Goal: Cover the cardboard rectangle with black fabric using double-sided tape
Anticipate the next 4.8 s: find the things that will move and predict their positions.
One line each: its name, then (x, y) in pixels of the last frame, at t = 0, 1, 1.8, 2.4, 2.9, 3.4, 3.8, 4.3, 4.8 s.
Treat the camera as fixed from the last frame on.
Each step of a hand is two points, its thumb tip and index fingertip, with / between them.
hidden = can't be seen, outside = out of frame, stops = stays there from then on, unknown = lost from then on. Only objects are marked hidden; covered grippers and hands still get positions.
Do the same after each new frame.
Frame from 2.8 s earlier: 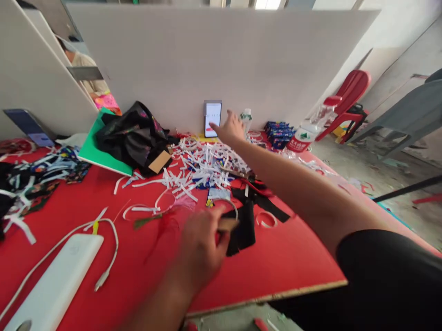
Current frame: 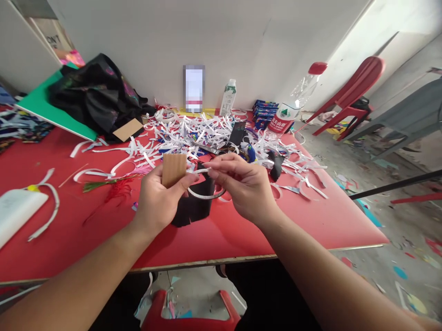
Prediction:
brown cardboard rectangle: (174, 172) (206, 176) (206, 178) (203, 178) (204, 179) (204, 179) (200, 178) (193, 177) (199, 196)
thin double-sided tape roll: (207, 184) (219, 199) (219, 201) (221, 199) (235, 188) (237, 187) (236, 187) (242, 188) (234, 194)
left hand: (195, 170)/(186, 170) (207, 178)/(213, 167) (201, 180)/(214, 169) (206, 183)/(205, 168) (199, 178)/(199, 168) (201, 180)/(199, 169) (201, 179)/(198, 170) (197, 171)/(196, 171) (215, 199)/(212, 206)
right hand: (208, 172)/(202, 166) (205, 179)/(208, 148) (204, 182)/(205, 156) (207, 183)/(202, 161) (213, 178)/(224, 182) (213, 177)/(226, 183) (212, 176)/(223, 183) (220, 173)/(223, 173) (213, 190)/(212, 194)

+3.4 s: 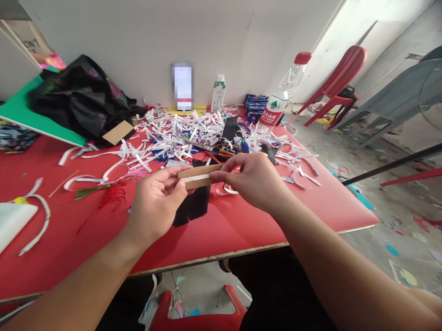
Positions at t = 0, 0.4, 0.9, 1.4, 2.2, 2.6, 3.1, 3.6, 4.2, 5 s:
brown cardboard rectangle: (199, 177) (195, 176) (187, 175) (195, 194) (197, 207) (193, 204) (185, 217) (179, 194) (191, 172) (197, 181)
thin double-sided tape roll: (232, 182) (230, 182) (236, 182) (228, 189) (221, 193) (219, 195) (220, 191) (227, 182) (220, 192) (214, 197)
left hand: (195, 178)/(193, 167) (195, 176)/(192, 168) (190, 169)/(190, 169) (210, 195)/(208, 203) (205, 191)/(199, 211) (208, 192)/(200, 209) (206, 189)/(201, 205) (189, 167)/(189, 177) (183, 165)/(176, 162) (199, 174)/(197, 177)
right hand: (208, 174)/(222, 179) (207, 173)/(219, 179) (215, 169)/(217, 169) (209, 187)/(208, 191) (206, 193)/(206, 196) (208, 191)/(207, 194) (211, 186)/(206, 193) (219, 165)/(208, 159) (201, 176)/(197, 185) (194, 175)/(196, 183)

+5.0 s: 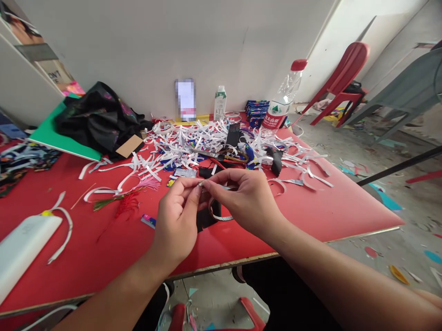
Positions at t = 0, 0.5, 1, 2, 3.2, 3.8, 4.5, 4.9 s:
brown cardboard rectangle: (205, 188) (202, 191) (204, 190) (206, 194) (207, 186) (208, 198) (208, 200) (212, 191)
thin double-sided tape roll: (223, 203) (219, 199) (227, 196) hidden (234, 204) (232, 206) (231, 203) (232, 220)
left hand: (207, 182)/(205, 185) (203, 181)/(198, 172) (205, 185)/(208, 187) (211, 203)/(204, 208) (211, 191)/(201, 184) (215, 188)/(211, 188) (210, 184)/(210, 191) (205, 184)/(207, 191)
right hand: (202, 182)/(204, 190) (200, 188)/(206, 189) (210, 190)/(206, 193) (213, 199)/(212, 207) (210, 193)/(211, 198) (207, 189)/(209, 194) (207, 192)/(205, 196) (203, 189)/(207, 191)

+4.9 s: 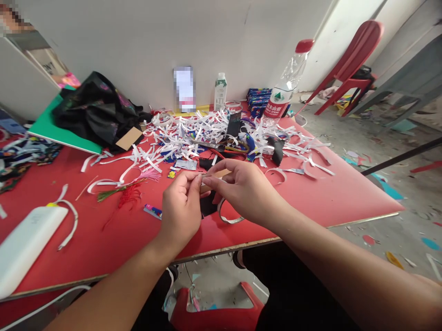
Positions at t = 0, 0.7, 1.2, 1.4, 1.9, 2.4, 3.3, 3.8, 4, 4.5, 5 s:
brown cardboard rectangle: (211, 180) (205, 182) (207, 186) (205, 185) (196, 181) (198, 184) (198, 183) (199, 184) (205, 189) (204, 216) (210, 206)
thin double-sided tape roll: (231, 207) (239, 195) (235, 197) (236, 193) (241, 180) (232, 177) (232, 176) (234, 176) (239, 173) (233, 192) (230, 191)
left hand: (204, 172)/(206, 180) (199, 173)/(203, 175) (211, 174)/(213, 181) (204, 173)/(206, 179) (187, 169)/(189, 174) (194, 171)/(189, 180) (191, 171)/(189, 178) (191, 172)/(188, 176) (201, 181)/(197, 184) (220, 197)/(217, 204) (215, 194)/(212, 210)
right hand: (203, 178)/(207, 180) (209, 173)/(210, 175) (208, 178)/(207, 181) (212, 177)/(209, 167) (215, 172)/(223, 178) (220, 167)/(226, 173) (220, 168)/(226, 175) (220, 168)/(229, 176) (219, 170)/(228, 175) (213, 190)/(208, 188) (215, 191)/(215, 194)

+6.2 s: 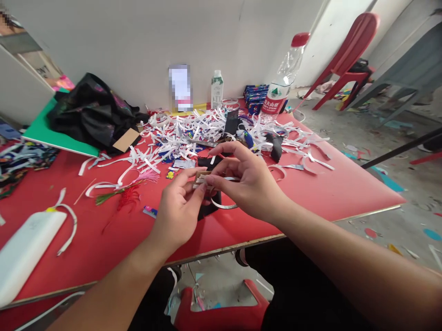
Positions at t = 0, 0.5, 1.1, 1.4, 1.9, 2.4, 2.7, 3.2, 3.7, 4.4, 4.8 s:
brown cardboard rectangle: (202, 184) (205, 190) (205, 190) (205, 186) (197, 177) (197, 176) (197, 176) (207, 193) (212, 193) (206, 199) (183, 189)
thin double-sided tape roll: (224, 193) (223, 195) (222, 195) (225, 188) (233, 180) (236, 181) (239, 182) (243, 192) (236, 185) (235, 174) (234, 167)
left hand: (212, 178)/(207, 174) (208, 175)/(211, 178) (206, 178)/(214, 182) (202, 176)/(209, 183) (182, 164)/(189, 173) (180, 170)/(190, 178) (176, 169)/(187, 174) (212, 187)/(206, 190) (216, 186)/(218, 193) (206, 178)/(208, 189) (186, 166)/(188, 173)
right hand: (207, 178)/(210, 159) (207, 180)/(207, 162) (206, 181)/(206, 170) (204, 178)/(207, 176) (212, 168)/(222, 175) (213, 166)/(225, 177) (214, 165)/(220, 169) (217, 182)/(215, 186) (221, 179)/(212, 183) (211, 183)/(210, 191) (226, 156)/(216, 144)

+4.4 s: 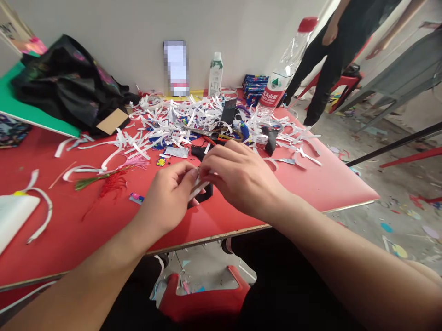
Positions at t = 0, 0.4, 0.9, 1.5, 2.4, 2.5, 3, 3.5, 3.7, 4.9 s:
brown cardboard rectangle: (198, 188) (174, 177) (170, 177) (190, 183) (189, 185) (189, 186) (186, 185) (186, 174) stops
thin double-sided tape roll: (229, 163) (229, 156) (196, 153) (192, 158) stops
left hand: (199, 165)/(200, 178) (178, 152)/(180, 160) (162, 154)/(161, 159) (179, 161)/(187, 180) (180, 164)/(188, 186) (180, 164)/(189, 184) (175, 163)/(186, 179) (180, 167)/(194, 161) (178, 168)/(187, 156) (181, 172)/(194, 159)
right hand: (204, 171)/(202, 180) (221, 143)/(212, 130) (182, 157)/(178, 154) (185, 168)/(179, 170) (188, 167)/(186, 173) (188, 167)/(186, 173) (187, 169)/(188, 171) (189, 165)/(186, 170) (189, 167)/(184, 173) (192, 166)/(189, 170)

